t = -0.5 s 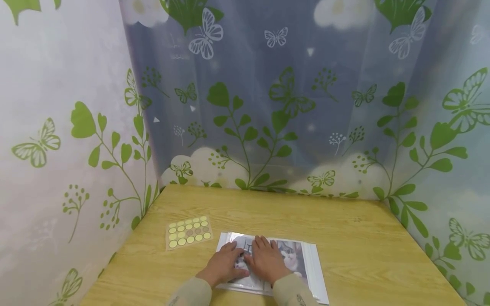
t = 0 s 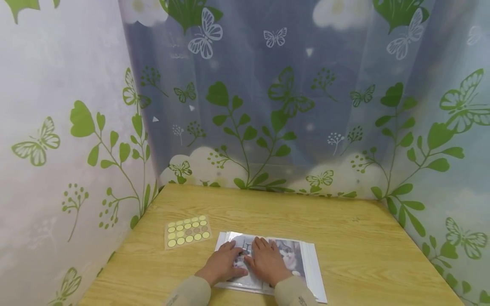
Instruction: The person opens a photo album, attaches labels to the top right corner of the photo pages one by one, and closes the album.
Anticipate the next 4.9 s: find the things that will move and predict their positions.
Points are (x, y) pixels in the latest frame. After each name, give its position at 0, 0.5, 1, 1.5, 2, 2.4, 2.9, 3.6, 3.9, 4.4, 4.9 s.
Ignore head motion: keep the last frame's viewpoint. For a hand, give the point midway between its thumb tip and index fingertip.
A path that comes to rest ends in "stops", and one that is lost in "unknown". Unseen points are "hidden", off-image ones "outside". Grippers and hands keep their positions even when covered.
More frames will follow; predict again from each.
left hand: (245, 256) (245, 255) (245, 255) (245, 255) (245, 255) (245, 254) (245, 255) (242, 254) (238, 253) (231, 250) (222, 247)
right hand: (249, 243) (251, 245) (253, 246) (253, 244) (254, 243) (255, 244) (256, 244) (271, 243) (282, 243) (296, 247) (295, 246)

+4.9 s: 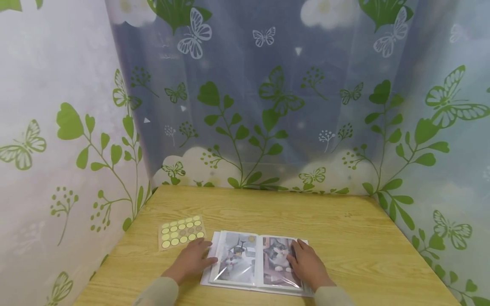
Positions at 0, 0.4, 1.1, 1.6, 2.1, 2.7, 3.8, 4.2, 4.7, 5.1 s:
left hand: (216, 247) (207, 241) (188, 231) (175, 226) (170, 227) (172, 233) stops

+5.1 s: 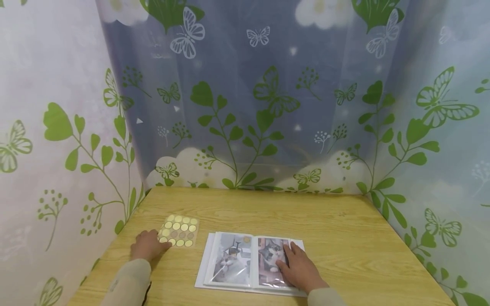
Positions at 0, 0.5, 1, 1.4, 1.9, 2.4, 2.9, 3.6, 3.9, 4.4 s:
sheet of round gold stickers: (178, 232) (186, 237) (185, 236) (186, 235) (186, 224) (193, 212) (211, 214) (233, 220) (244, 223) (256, 229)
left hand: (168, 234) (169, 232) (174, 239) (175, 233) (179, 221) (188, 212) (207, 215) (228, 222) (238, 224) (249, 232)

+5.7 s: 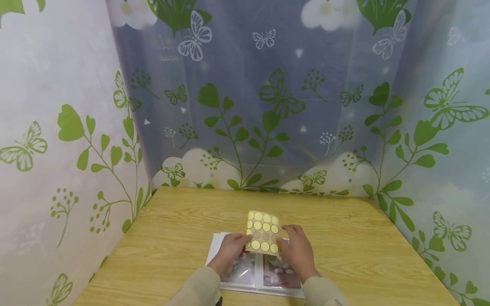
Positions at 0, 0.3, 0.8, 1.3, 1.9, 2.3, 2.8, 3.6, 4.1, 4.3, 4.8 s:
round gold label: hidden hidden hidden hidden hidden (257, 238) (258, 239) (261, 239) (266, 237) stops
right hand: (278, 228) (265, 232) (259, 234) (260, 232) (260, 232) (259, 235) (259, 235) (263, 235) (266, 233) (266, 232) (270, 231)

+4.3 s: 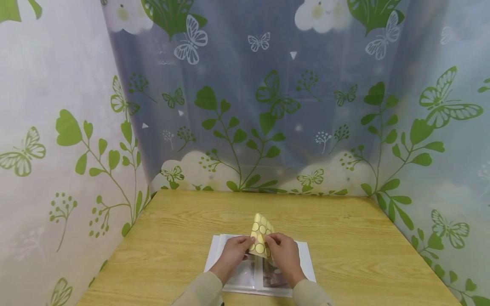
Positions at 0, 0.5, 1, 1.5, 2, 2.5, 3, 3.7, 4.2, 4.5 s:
sheet of round gold stickers: (260, 233) (258, 235) (230, 227) (196, 232) (198, 232) (194, 233) stops
round gold label: (266, 238) (268, 236) (276, 239) (283, 240) (287, 242) (287, 242) (290, 241) (294, 239) (290, 239) (289, 239)
left hand: (255, 234) (247, 233) (218, 227) (187, 228) (200, 225) (241, 235) (263, 255) (268, 266) stops
right hand: (265, 233) (268, 232) (276, 234) (283, 235) (287, 236) (288, 237) (291, 235) (294, 234) (290, 234) (288, 235)

